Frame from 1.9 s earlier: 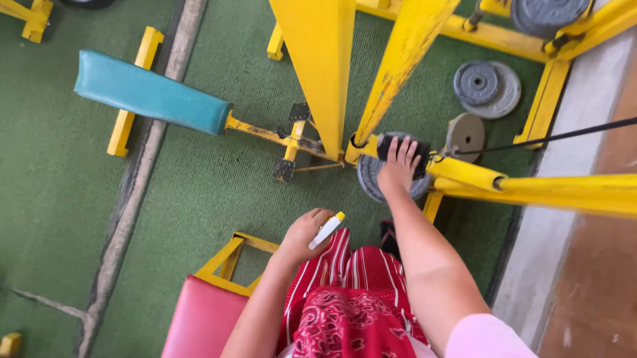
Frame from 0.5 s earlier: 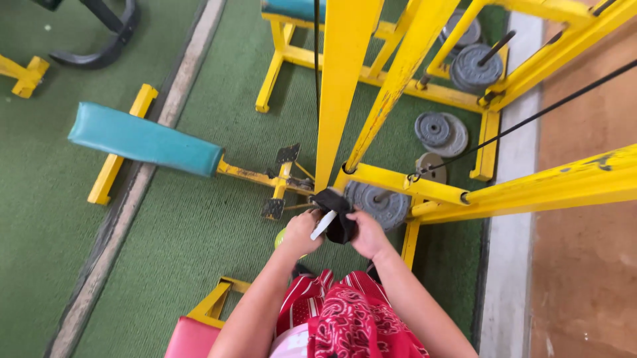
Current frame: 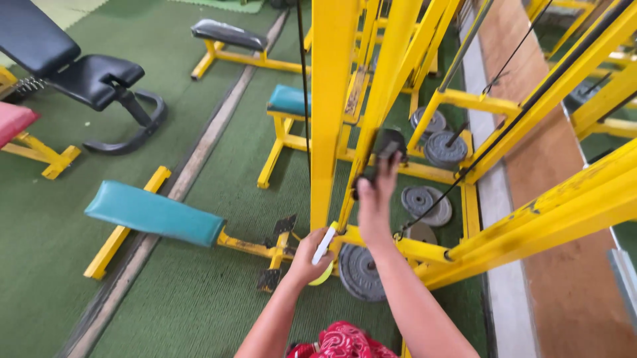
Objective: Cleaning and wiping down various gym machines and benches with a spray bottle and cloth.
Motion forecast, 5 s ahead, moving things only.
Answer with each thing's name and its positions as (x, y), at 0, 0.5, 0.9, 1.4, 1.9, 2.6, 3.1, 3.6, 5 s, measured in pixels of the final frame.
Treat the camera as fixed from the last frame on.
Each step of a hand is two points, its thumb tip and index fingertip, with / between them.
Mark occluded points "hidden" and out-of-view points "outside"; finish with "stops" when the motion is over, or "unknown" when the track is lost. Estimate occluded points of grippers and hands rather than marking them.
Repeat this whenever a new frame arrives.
spray bottle with white trigger head and yellow-green body: (322, 254) (322, 245) (328, 233) (338, 261) (336, 303) (321, 295) (293, 274) (285, 233) (319, 190)
black cleaning cloth: (382, 159) (358, 65) outside (359, 110) (351, 203) (338, 237) (306, 248) (422, 166) (471, 26)
left hand: (329, 252)/(334, 232) (327, 246)/(331, 231) (336, 233)/(339, 215) (345, 263)/(344, 241) (343, 303)/(335, 279) (326, 297)/(319, 280) (298, 276)/(296, 267) (290, 235)/(300, 218) (325, 195)/(340, 180)
right hand: (372, 182)/(390, 156) (359, 77)/(363, 36) outside (341, 111)/(367, 90) (339, 203)/(349, 191) (345, 238)/(336, 232) (315, 242)/(302, 240) (388, 186)/(412, 176) (441, 52)/(472, 12)

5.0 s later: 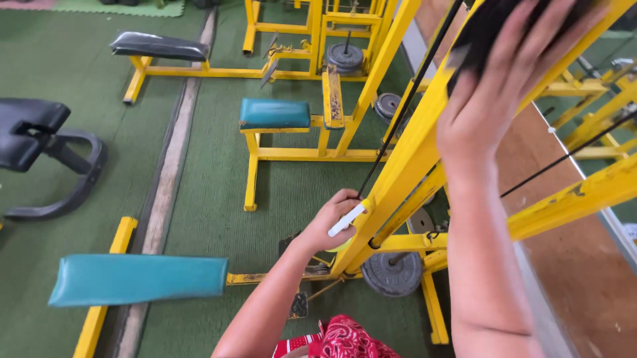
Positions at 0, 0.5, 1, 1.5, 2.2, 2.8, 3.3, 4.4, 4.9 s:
spray bottle with white trigger head and yellow-green body: (344, 224) (344, 215) (342, 215) (342, 218) (339, 222) (306, 289) (293, 313) (307, 308) (310, 299)
black cleaning cloth: (508, 35) (464, 125) (424, 173) (398, 204) (488, 67) (361, 242) (358, 272) (369, 273) (358, 279)
left hand: (352, 227)/(364, 208) (349, 217)/(361, 202) (348, 217)/(359, 204) (346, 220)/(358, 206) (344, 227)/(356, 212) (310, 292)/(319, 272) (297, 317)/(303, 294) (312, 311)/(315, 291) (315, 303)/(318, 286)
right hand: (473, 64)/(509, 20) (430, 147)/(436, 119) unknown

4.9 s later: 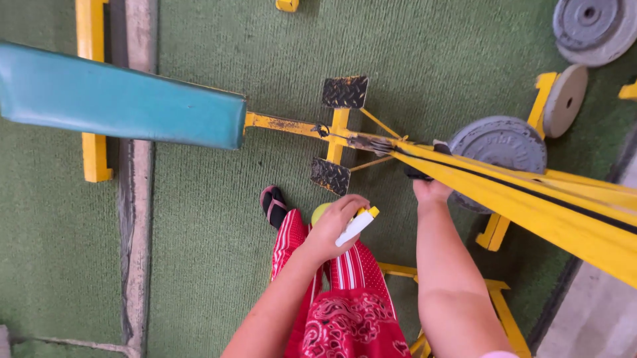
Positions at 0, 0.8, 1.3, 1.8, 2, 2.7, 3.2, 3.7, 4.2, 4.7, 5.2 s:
spray bottle with white trigger head and yellow-green body: (350, 226) (343, 231) (257, 258) (161, 258) (145, 242) (83, 224) (68, 205) (71, 210) (84, 213) (69, 218) (80, 217)
black cleaning cloth: (422, 169) (435, 172) (372, 212) (228, 201) (201, 208) (156, 103) (99, 114) (120, 118) (125, 140) (49, 97) (221, 112)
left hand: (358, 232)/(367, 207) (351, 237)/(356, 212) (262, 248)/(245, 232) (158, 252)/(150, 244) (138, 234)/(142, 233) (90, 220)/(70, 206) (78, 200)/(55, 186) (79, 206)/(60, 192) (92, 209)/(74, 195) (77, 212)/(57, 199) (89, 214)/(70, 198)
right hand: (443, 149)/(440, 149) (464, 160)/(450, 150) (390, 200)/(370, 187) (235, 183)/(213, 178) (206, 188)/(183, 183) (158, 108)/(159, 99) (118, 146)/(93, 137) (144, 146)/(122, 136) (143, 161)/(130, 157) (55, 123)/(31, 104) (216, 129)/(214, 103)

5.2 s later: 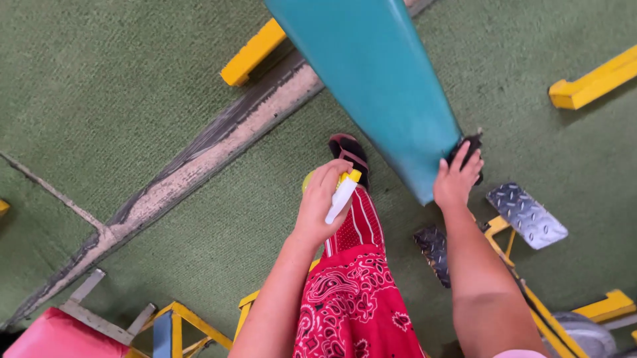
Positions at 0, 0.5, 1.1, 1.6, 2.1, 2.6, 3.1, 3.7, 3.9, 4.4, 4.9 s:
spray bottle with white trigger head and yellow-green body: (338, 197) (341, 209) (362, 264) (432, 342) outside outside outside outside outside outside outside
black cleaning cloth: (468, 156) (396, 124) (412, 221) outside outside outside outside outside outside outside outside
left hand: (347, 200)/(348, 170) (347, 213)/(356, 185) (371, 269)/(388, 240) (430, 350)/(448, 334) outside outside outside outside outside outside outside
right hand: (440, 159)/(467, 140) (385, 155)/(382, 132) (436, 216)/(423, 207) outside/(539, 353) outside outside outside outside outside outside outside

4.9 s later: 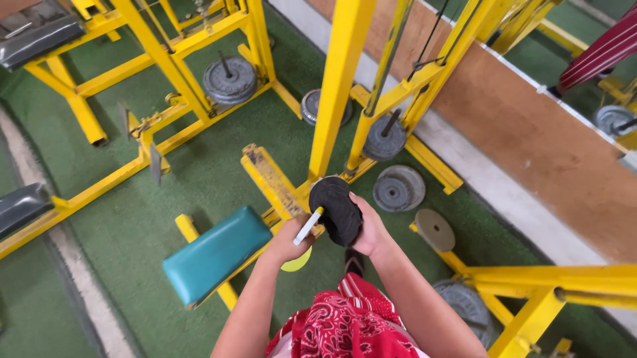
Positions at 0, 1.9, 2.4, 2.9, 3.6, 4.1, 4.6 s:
spray bottle with white trigger head and yellow-green body: (304, 235) (348, 152) (327, 151) (323, 170) (335, 209) (359, 204) (365, 187)
black cleaning cloth: (335, 209) outside (317, 49) outside (313, 71) (323, 129) (337, 102)
left hand: (311, 238)/(315, 225) (350, 148)/(356, 132) (331, 149)/(332, 131) (326, 165)/(327, 151) (338, 206)/(335, 192) (365, 200)/(349, 188) (370, 185)/(357, 174)
right hand: (353, 194)/(334, 191) outside (305, 50)/(304, 15) outside (289, 102)/(298, 87) (320, 148)/(313, 141) (332, 115)/(320, 104)

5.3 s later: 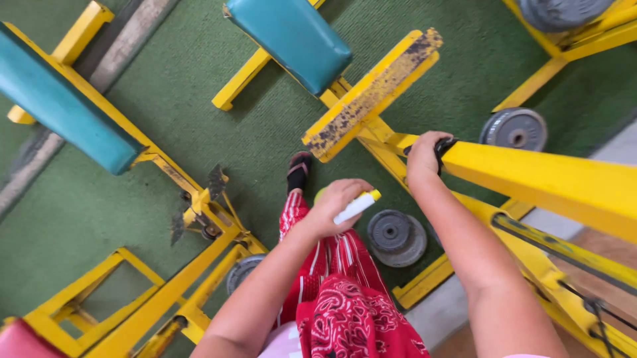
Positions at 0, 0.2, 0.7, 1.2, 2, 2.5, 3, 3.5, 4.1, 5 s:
spray bottle with white trigger head and yellow-green body: (352, 207) (349, 202) (350, 199) (347, 207) (352, 256) (325, 301) (305, 264) (309, 243) (311, 281) (289, 308)
black cleaning cloth: (441, 151) (426, 158) (387, 163) (402, 167) (394, 277) outside (495, 225) hidden (528, 275) (445, 234)
left hand: (363, 210)/(370, 193) (360, 208)/(370, 189) (353, 212)/(373, 190) (354, 217)/(372, 200) (350, 263)/(358, 251) (339, 309)/(357, 303) (319, 269)/(338, 267) (315, 249)/(338, 246) (321, 284)/(342, 276) (296, 313)/(318, 296)
right hand: (430, 149)/(437, 137) (417, 156)/(425, 144) (376, 172)/(376, 158) (441, 159)/(432, 151) (429, 272)/(399, 246) outside (517, 223)/outside unknown

